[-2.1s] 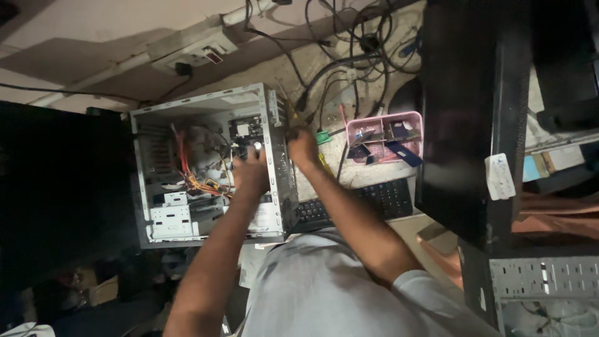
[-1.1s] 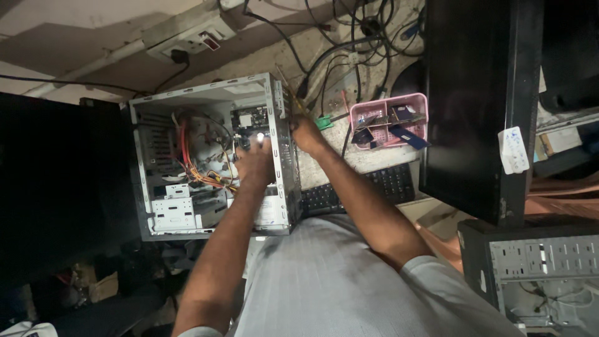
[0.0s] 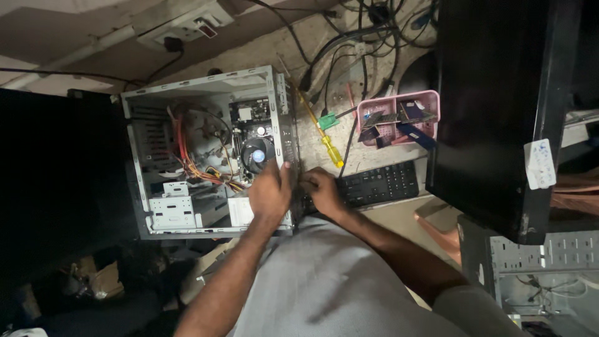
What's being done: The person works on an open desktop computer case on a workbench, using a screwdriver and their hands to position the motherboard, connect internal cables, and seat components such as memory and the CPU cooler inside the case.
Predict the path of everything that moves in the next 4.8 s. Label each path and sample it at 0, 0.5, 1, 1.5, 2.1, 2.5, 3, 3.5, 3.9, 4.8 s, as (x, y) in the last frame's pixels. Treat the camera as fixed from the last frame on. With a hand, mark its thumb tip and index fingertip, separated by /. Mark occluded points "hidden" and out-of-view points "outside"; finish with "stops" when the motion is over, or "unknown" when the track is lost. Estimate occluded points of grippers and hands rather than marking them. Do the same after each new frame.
left hand: (286, 163)/(280, 167) (287, 164)/(279, 167) (286, 163)/(279, 166) (287, 160)/(280, 165) (254, 161)/(244, 130) (267, 150)/(274, 135) (266, 154)/(275, 131) (266, 161)/(270, 131) (274, 160)/(273, 136) (269, 167)/(270, 146)
right hand: (302, 184)/(302, 179) (303, 183)/(303, 178) (302, 183)/(301, 176) (305, 179)/(303, 176) (319, 142)/(321, 135) (298, 126)/(302, 114) (298, 126)/(307, 116) (296, 130)/(307, 120) (308, 131)/(314, 130) (300, 130)/(303, 135)

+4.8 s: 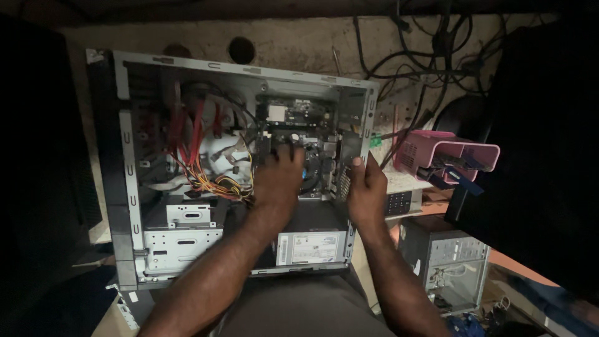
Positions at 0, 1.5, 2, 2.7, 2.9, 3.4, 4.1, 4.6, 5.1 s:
black motherboard with CPU cooler: (297, 150) (299, 144) (301, 142) (301, 141) (303, 140) (304, 142) (301, 136) (298, 134) (293, 136)
left hand: (287, 180)/(294, 156) (293, 172)/(300, 146) (304, 169)/(304, 146) (298, 171)/(304, 143) (299, 170)/(305, 143) (297, 182)/(305, 141) (304, 161)/(308, 135) (301, 156)/(302, 131) (300, 163)/(304, 135)
right hand: (358, 157)/(348, 158) (361, 156)/(353, 152) (365, 155)/(357, 150) (370, 153)/(364, 161) (369, 150)/(367, 164) (389, 148)/(373, 137) (375, 150)/(361, 150) (374, 151)/(355, 151) (365, 146)/(352, 142)

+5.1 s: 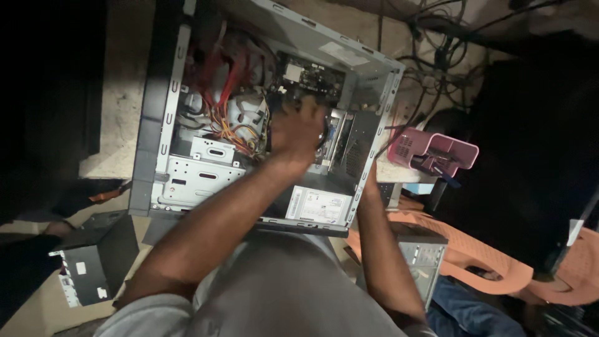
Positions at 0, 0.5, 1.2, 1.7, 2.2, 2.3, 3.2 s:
left hand: (309, 138)/(316, 113) (346, 151)/(349, 150) (343, 145)/(348, 140) (341, 140)/(347, 129) (342, 142)/(345, 130) (343, 143)/(346, 131) (349, 153)/(353, 148)
right hand: (363, 137)/(351, 132) (353, 141)/(344, 143) (351, 146)/(340, 144) (354, 127)/(345, 125) (348, 123)/(342, 127) (352, 122)/(343, 126) (354, 118)/(344, 117)

